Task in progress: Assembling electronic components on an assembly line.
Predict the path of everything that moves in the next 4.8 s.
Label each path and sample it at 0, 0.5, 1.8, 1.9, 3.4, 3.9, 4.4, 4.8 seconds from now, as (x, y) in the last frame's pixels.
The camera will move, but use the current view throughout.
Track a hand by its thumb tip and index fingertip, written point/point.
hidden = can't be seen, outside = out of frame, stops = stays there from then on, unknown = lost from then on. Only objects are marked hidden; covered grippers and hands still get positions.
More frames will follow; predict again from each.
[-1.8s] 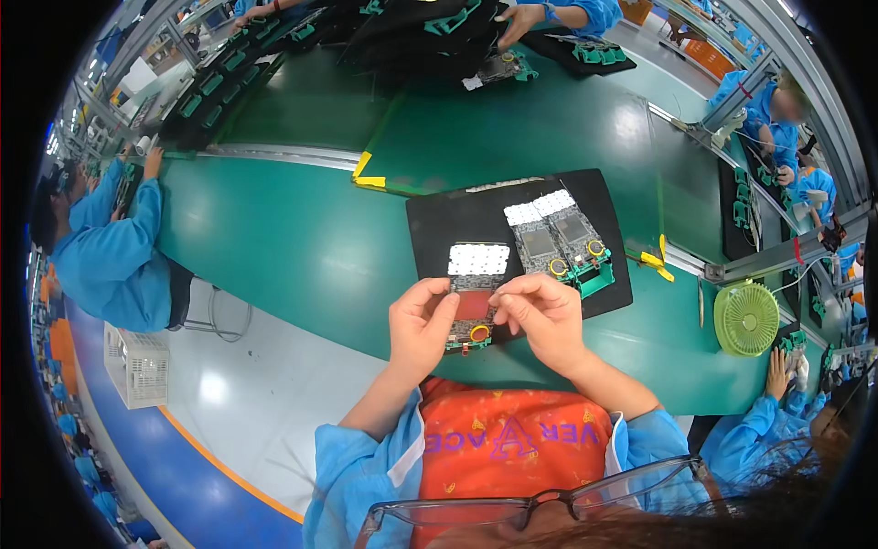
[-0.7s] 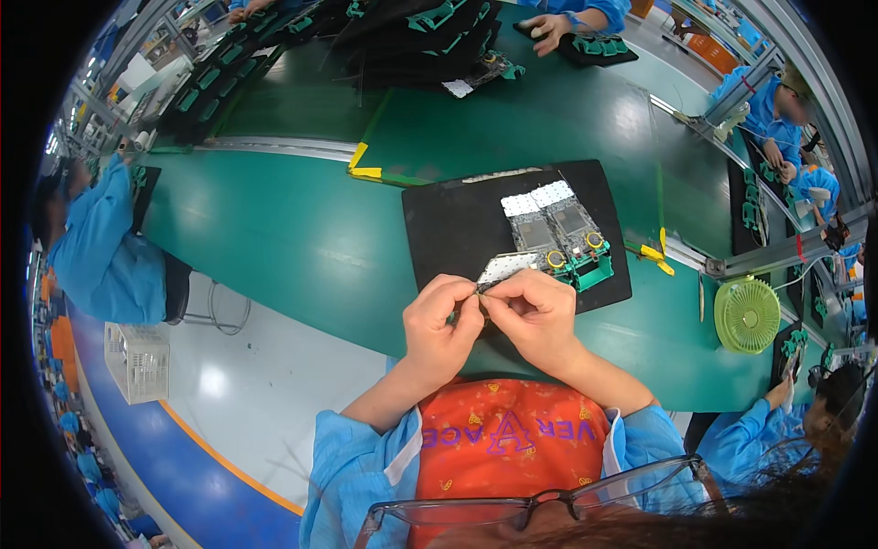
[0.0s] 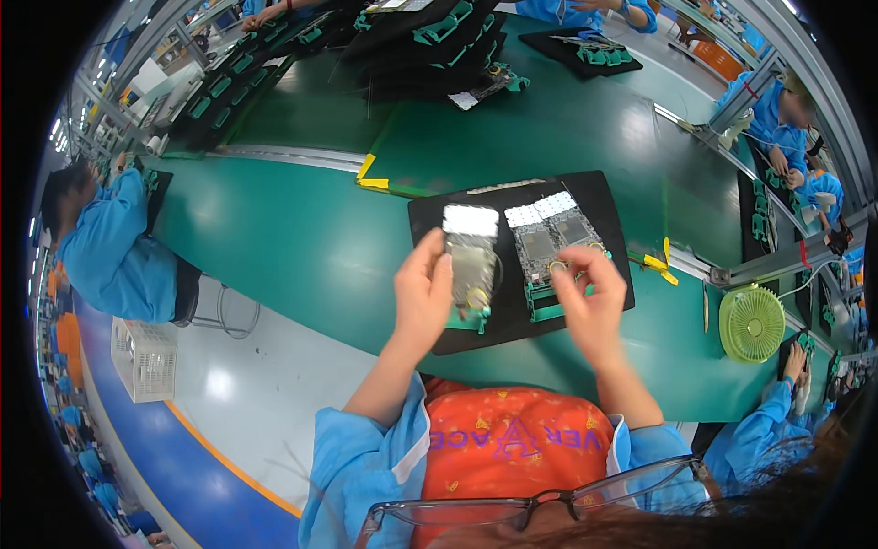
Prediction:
circuit board with white keypad and green frame: (469, 268) (401, 263) stops
circuit board with white keypad and green frame: (536, 251) (536, 251) (503, 289) (503, 292) (529, 283) (474, 260) (463, 257) (463, 257)
circuit board with white keypad and green frame: (573, 232) (573, 232) (573, 232) (573, 232) (573, 232) (573, 232) (581, 265) (602, 284)
left hand: (448, 260)/(442, 236) (493, 289)/(480, 245) (474, 290)/(478, 274) (476, 289)/(480, 275) (502, 301)/(503, 296) (453, 226)/(449, 210) (552, 262)/(542, 236) (538, 287)/(546, 282)
right hand: (557, 273)/(564, 257) (599, 275)/(617, 256) (556, 266)/(553, 265) (550, 272)/(547, 270) (517, 301)/(520, 303) (610, 266)/(608, 263) (580, 278)/(576, 275) (592, 278)/(591, 278)

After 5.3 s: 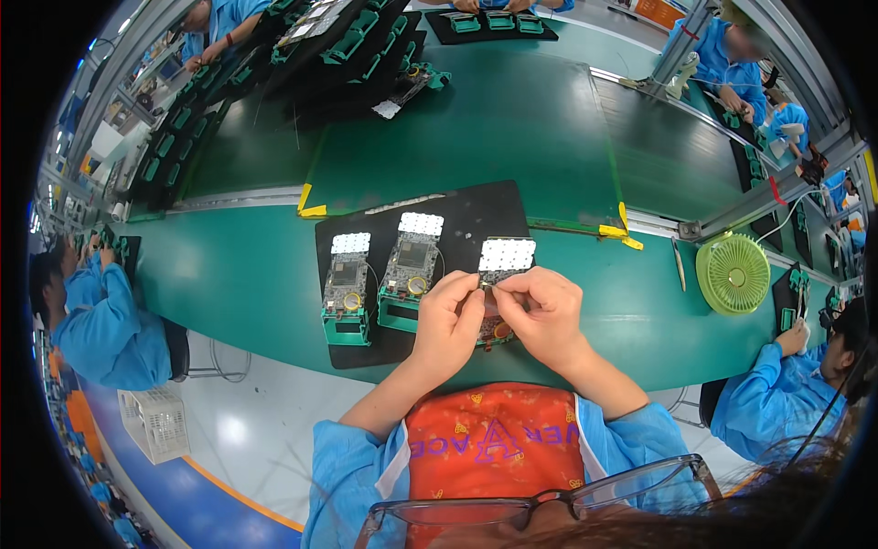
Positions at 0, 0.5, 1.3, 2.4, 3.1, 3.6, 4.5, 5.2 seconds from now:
circuit board with white keypad and green frame: (502, 281) (505, 282) (518, 274) (445, 247) hidden hidden hidden (430, 247)
circuit board with white keypad and green frame: (412, 88) (412, 88) (412, 88) (445, 101) (460, 244) (428, 243) (435, 246) (444, 248)
left hand: (479, 292)/(485, 290) (480, 290)/(482, 284) (492, 293)/(494, 288) (483, 306)/(481, 295) (475, 251)/(456, 177) (423, 250)/(404, 217) (436, 272)/(447, 264) (457, 286)/(459, 275)
right hand: (503, 289)/(506, 288) (505, 292)/(511, 293) (508, 290)/(513, 292) (455, 89)/(459, 83) (486, 234)/(476, 218) (484, 284)/(474, 276) (489, 261)/(494, 260) (479, 282)/(478, 276)

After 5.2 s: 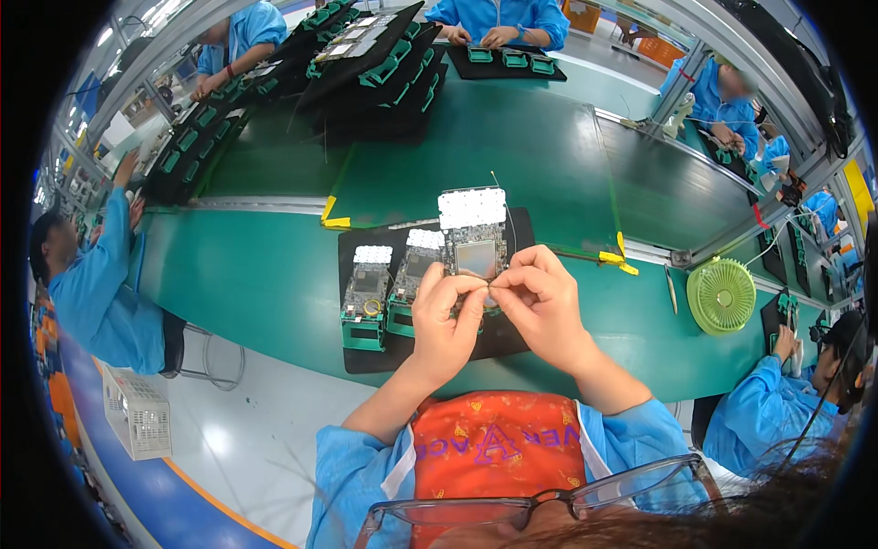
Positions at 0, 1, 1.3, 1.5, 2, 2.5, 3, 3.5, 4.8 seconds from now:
circuit board with white keypad and green frame: (476, 255) (476, 257) (474, 259) (477, 262) (482, 266) (484, 268) (485, 268) (482, 268) (510, 280)
left hand: (479, 294)/(481, 284) (479, 294)/(457, 246) (476, 290)/(447, 238) (472, 291)/(444, 235) (475, 294)/(455, 251) (478, 290)/(462, 254) (479, 291)/(462, 259) (472, 279)/(467, 254) (493, 291)/(498, 285)
right hand: (498, 291)/(499, 285) (495, 293)/(500, 285) (491, 293)/(496, 289) (490, 294)/(495, 290) (491, 294)/(497, 290) (494, 291)/(500, 289) (496, 290)/(501, 287) (499, 296)/(502, 294) (515, 293)/(517, 288)

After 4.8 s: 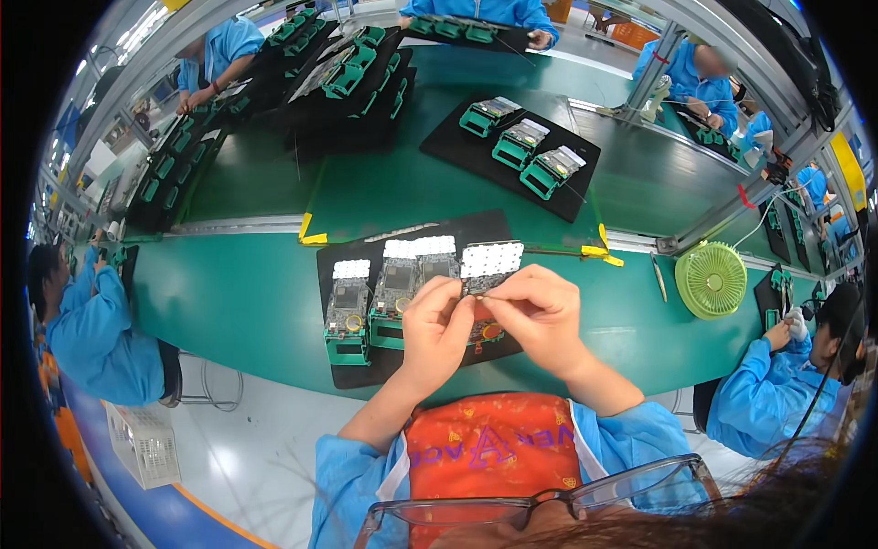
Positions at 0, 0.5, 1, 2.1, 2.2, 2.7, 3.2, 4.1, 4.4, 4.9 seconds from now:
circuit board with white keypad and green frame: (347, 309) (347, 309) (347, 309) (347, 309) (347, 309) (347, 309) (347, 309) (517, 122) (608, 78) (639, 127)
circuit board with white keypad and green frame: (397, 290) (397, 290) (397, 290) (397, 290) (397, 290) (397, 290) (397, 290) (566, 153) (630, 105) (649, 146)
circuit board with white keypad and green frame: (438, 264) (438, 264) (438, 264) (438, 264) (438, 264) (438, 264) (438, 264) (612, 186) (649, 136) (657, 165)
circuit board with white keypad and green frame: (488, 284) (495, 284) (496, 283) (505, 282) (508, 283) (491, 285) (491, 294) (629, 225) (661, 172) (661, 188)
black foam tray: (418, 301) (418, 301) (418, 301) (418, 301) (418, 301) (418, 301) (432, 298) (565, 176) (634, 137) (649, 171)
left hand: (470, 299)/(475, 292) (467, 302)/(470, 295) (471, 302)/(471, 292) (484, 301)/(485, 297) (485, 302)/(486, 297) (460, 289)/(445, 255) (339, 344)/(315, 330) (386, 310)/(402, 296) (417, 321)/(424, 313) (427, 324)/(432, 313)
right hand: (491, 300)/(492, 295) (487, 297)/(490, 296) (489, 297)/(492, 296) (501, 300)/(505, 298) (501, 300)/(506, 298) (539, 275)/(542, 263) (523, 289)/(520, 271) (629, 253)/(636, 222) (655, 211)/(671, 196) (655, 207)/(666, 210)

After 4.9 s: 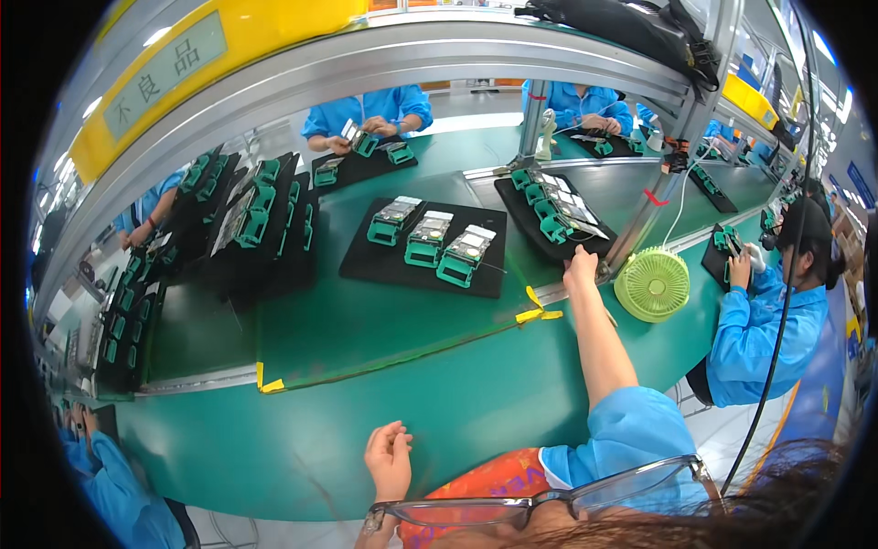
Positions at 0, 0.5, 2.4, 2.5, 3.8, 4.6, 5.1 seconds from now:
circuit board with white keypad and green frame: (530, 178) (529, 204) stops
circuit board with white keypad and green frame: (545, 192) (542, 217) stops
circuit board with white keypad and green frame: (558, 207) (553, 234) stops
circuit board with white keypad and green frame: (571, 225) (564, 256) stops
black foam tray: (554, 214) (547, 240) stops
black foam tray: (425, 247) (422, 249) (446, 390) stops
circuit board with white keypad and green frame: (394, 220) (389, 222) (395, 426) (398, 428) (404, 417) (407, 414) (387, 410)
circuit board with white keypad and green frame: (429, 237) (424, 238) (440, 378) stops
circuit board with white keypad and green frame: (466, 254) (465, 251) (495, 376) stops
left hand: (399, 435)/(399, 424) (402, 435)/(401, 425) (383, 427)/(384, 414) (384, 426)/(385, 414) (405, 433)/(406, 425) (409, 433)/(405, 424) (370, 403)/(369, 393)
right hand: (573, 242)/(586, 239) (419, 303)/(419, 281) (439, 389)/(435, 388) (435, 398)/(432, 397) (420, 426)/(425, 426) (421, 427)/(425, 424) (489, 358)/(493, 328)

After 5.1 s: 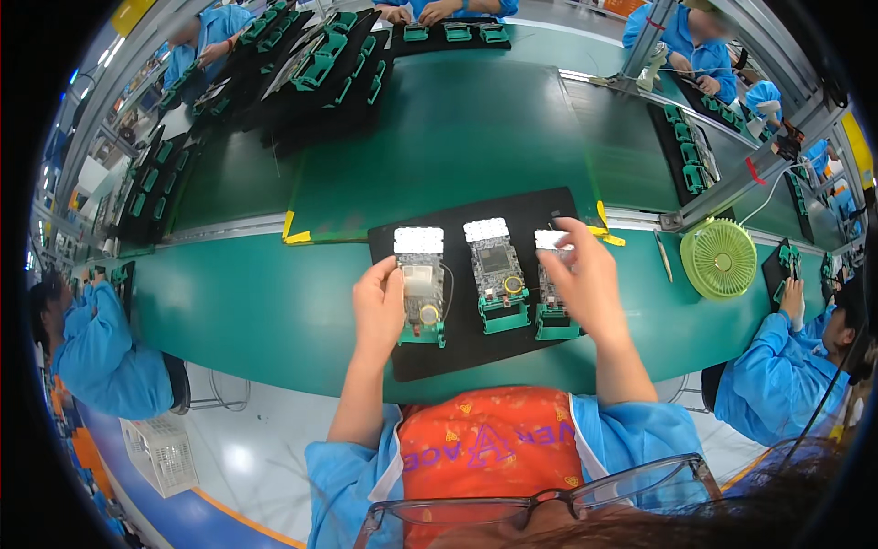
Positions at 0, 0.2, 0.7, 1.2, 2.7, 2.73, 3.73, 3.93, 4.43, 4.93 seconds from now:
circuit board with white keypad and green frame: (421, 283) (429, 266) stops
circuit board with white keypad and green frame: (495, 272) (495, 272) (501, 271) (466, 293) (498, 288) (498, 288) (530, 292) (541, 285) (518, 252) (518, 252)
circuit board with white keypad and green frame: (554, 281) (563, 280) (564, 258) (569, 252) stops
left hand: (403, 272)/(405, 261) (446, 275)/(422, 236) (495, 271)/(453, 224) (458, 310)/(441, 257) (471, 311)/(473, 304) (471, 311)/(473, 304) (493, 317)/(495, 312) (507, 305)/(506, 300) (519, 311)/(524, 257) (630, 437)/(657, 374)
right hand: (547, 260)/(563, 230) (569, 268)/(587, 236) (575, 250)/(592, 214) (521, 327)/(518, 323) (492, 307)/(498, 309) (492, 307)/(498, 309) (510, 314)/(516, 311) (525, 306)/(529, 303) (584, 244)/(600, 231) (553, 257)/(567, 239)

